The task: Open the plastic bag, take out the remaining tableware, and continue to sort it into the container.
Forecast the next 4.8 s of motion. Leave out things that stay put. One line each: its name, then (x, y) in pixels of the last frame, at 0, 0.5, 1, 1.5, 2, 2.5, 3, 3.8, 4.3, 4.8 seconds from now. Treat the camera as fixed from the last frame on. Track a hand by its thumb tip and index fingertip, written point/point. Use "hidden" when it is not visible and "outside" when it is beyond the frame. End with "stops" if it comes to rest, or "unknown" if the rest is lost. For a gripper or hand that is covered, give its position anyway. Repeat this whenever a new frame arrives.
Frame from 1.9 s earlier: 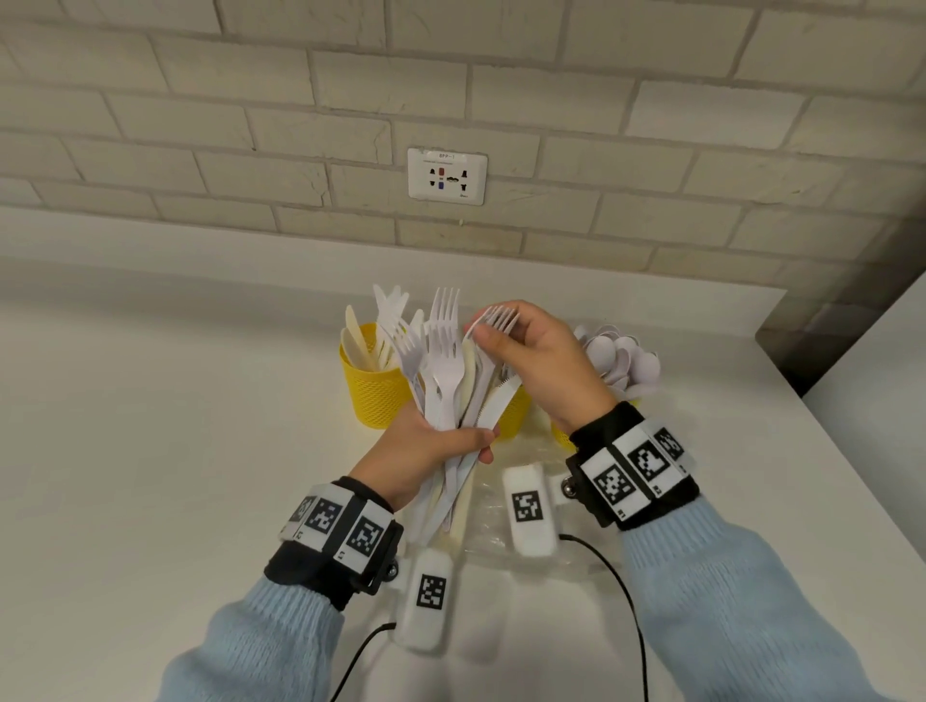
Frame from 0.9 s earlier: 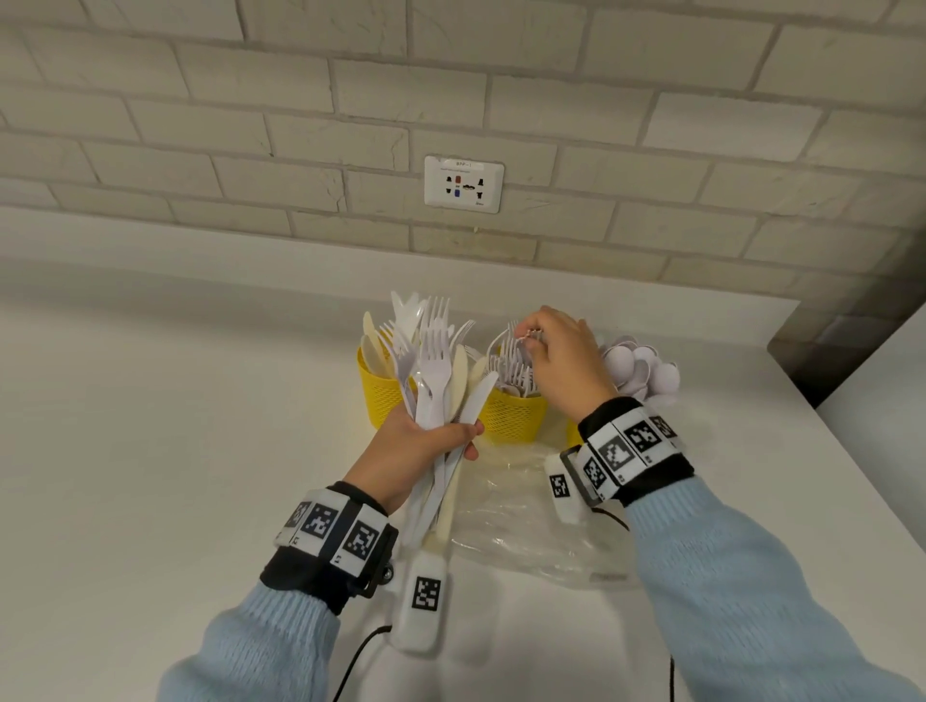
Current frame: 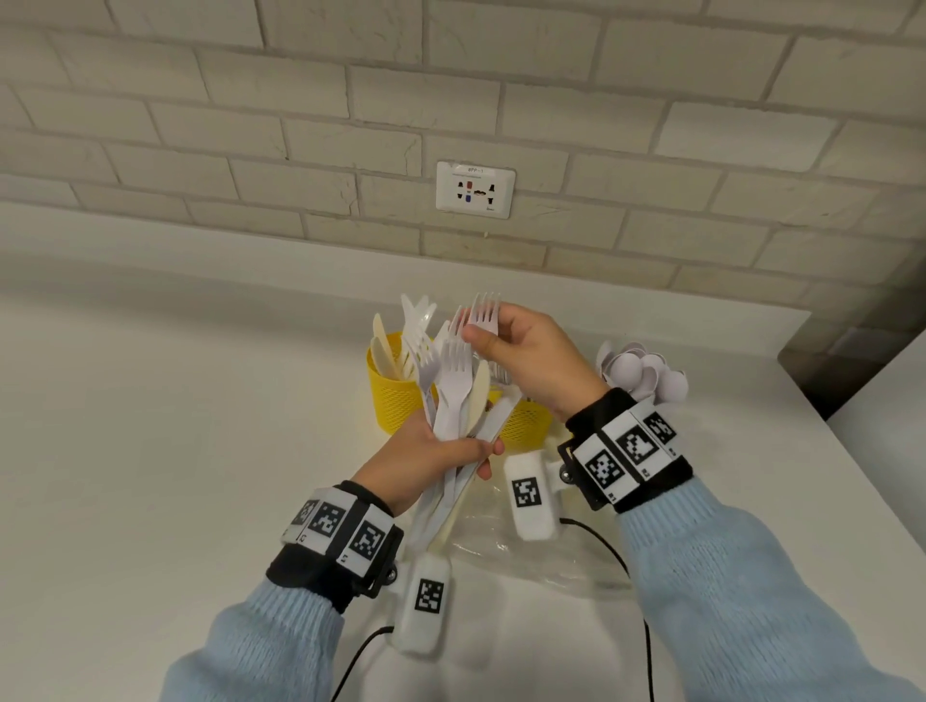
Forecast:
bunch of plastic cutlery: (453, 423) (445, 425) (441, 424) (452, 425) (449, 435) (448, 433) (452, 431) (458, 431) (429, 427) (432, 424)
white plastic fork: (476, 355) (584, 290) hidden hidden hidden hidden hidden hidden hidden hidden
white plastic fork: (451, 402) (443, 403) (435, 400) (447, 397) (467, 372) (534, 333) hidden hidden hidden hidden
white plastic fork: (428, 394) (423, 387) (414, 388) (425, 383) (428, 386) (418, 384) (435, 379) (465, 370) (532, 347) hidden
left hand: (503, 447)/(501, 429) (478, 439)/(482, 417) (473, 433)/(473, 407) (493, 428)/(487, 408) (493, 437)/(487, 416) (489, 430)/(476, 419) (493, 434)/(483, 407) (487, 439)/(481, 398) (456, 406)/(445, 394) (462, 398)/(454, 392)
right hand: (468, 331)/(456, 317) (611, 238)/(608, 235) (536, 325)/(531, 300) (446, 349)/(450, 337) (481, 317)/(475, 309) (553, 293)/(535, 280) (429, 340)/(437, 327) (459, 337)/(440, 325) (537, 311)/(518, 308) (523, 350)/(499, 347)

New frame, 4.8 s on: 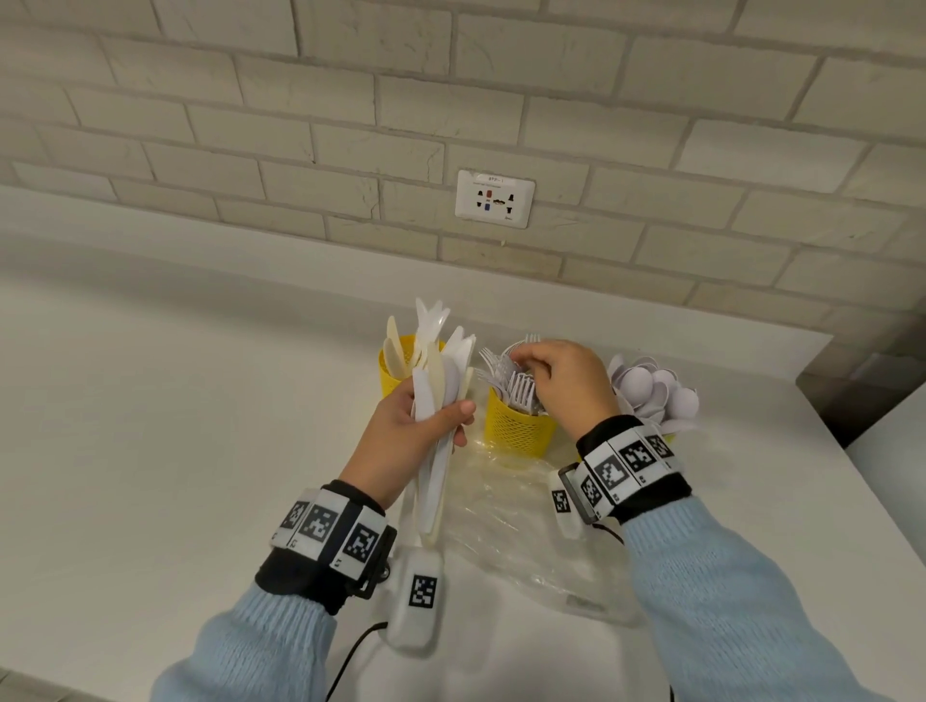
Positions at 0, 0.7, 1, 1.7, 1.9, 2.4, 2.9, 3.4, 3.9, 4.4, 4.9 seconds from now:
bunch of plastic cutlery: (438, 427) (439, 418) (447, 410) (449, 407) (450, 408) (449, 422) (447, 400) (403, 343) (368, 209) (420, 315) (424, 339)
white plastic fork: hidden (463, 374) (479, 357) (534, 365) hidden hidden hidden hidden hidden hidden hidden
white plastic spoon: (450, 391) (451, 392) (456, 395) (460, 393) (464, 391) (510, 348) (674, 361) hidden hidden hidden hidden
left hand: (470, 403)/(462, 396) (475, 399)/(473, 374) (475, 410)/(473, 398) (477, 406)/(472, 391) (480, 409)/(475, 395) (482, 415)/(477, 428) (469, 391)/(478, 399) (420, 309)/(437, 303) (376, 163)/(381, 175) (441, 299)/(436, 302) (448, 336)/(439, 294)
right hand: (533, 359)/(509, 354) (458, 352)/(445, 368) (504, 306)/(490, 316) (546, 341)/(538, 332) (469, 363)/(468, 349) (544, 306)/(536, 301) (675, 349)/(671, 326) (520, 351)/(527, 309) (403, 378)/(465, 317) (384, 383)/(457, 307) (387, 396)/(448, 334)

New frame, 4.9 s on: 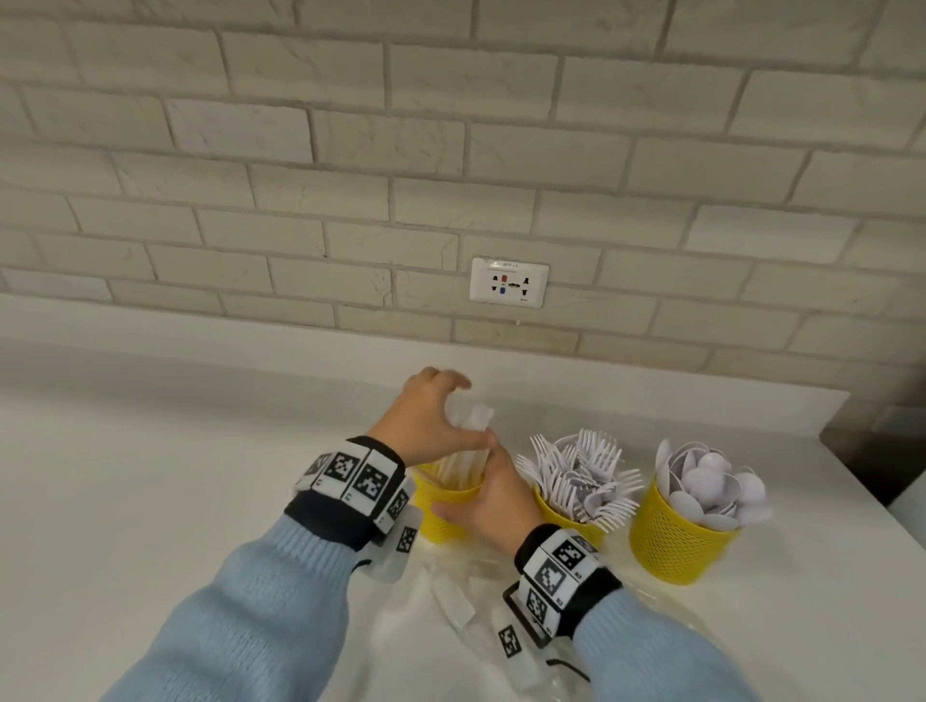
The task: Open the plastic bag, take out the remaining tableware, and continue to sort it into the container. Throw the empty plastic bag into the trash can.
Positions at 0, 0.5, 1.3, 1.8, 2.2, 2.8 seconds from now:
clear plastic bag: (528, 630) (528, 630) (528, 630) (528, 630) (590, 650) (620, 572)
left hand: (492, 438)/(474, 390) (490, 440)/(480, 411) (598, 538)/(541, 405) (593, 517)/(543, 415) outside/(582, 575) (617, 603)/(629, 583)
right hand: (429, 507)/(481, 427) (435, 528)/(487, 434) (573, 449)/(580, 405) (577, 440)/(584, 395) (612, 536)/(608, 527) (572, 646)/(593, 539)

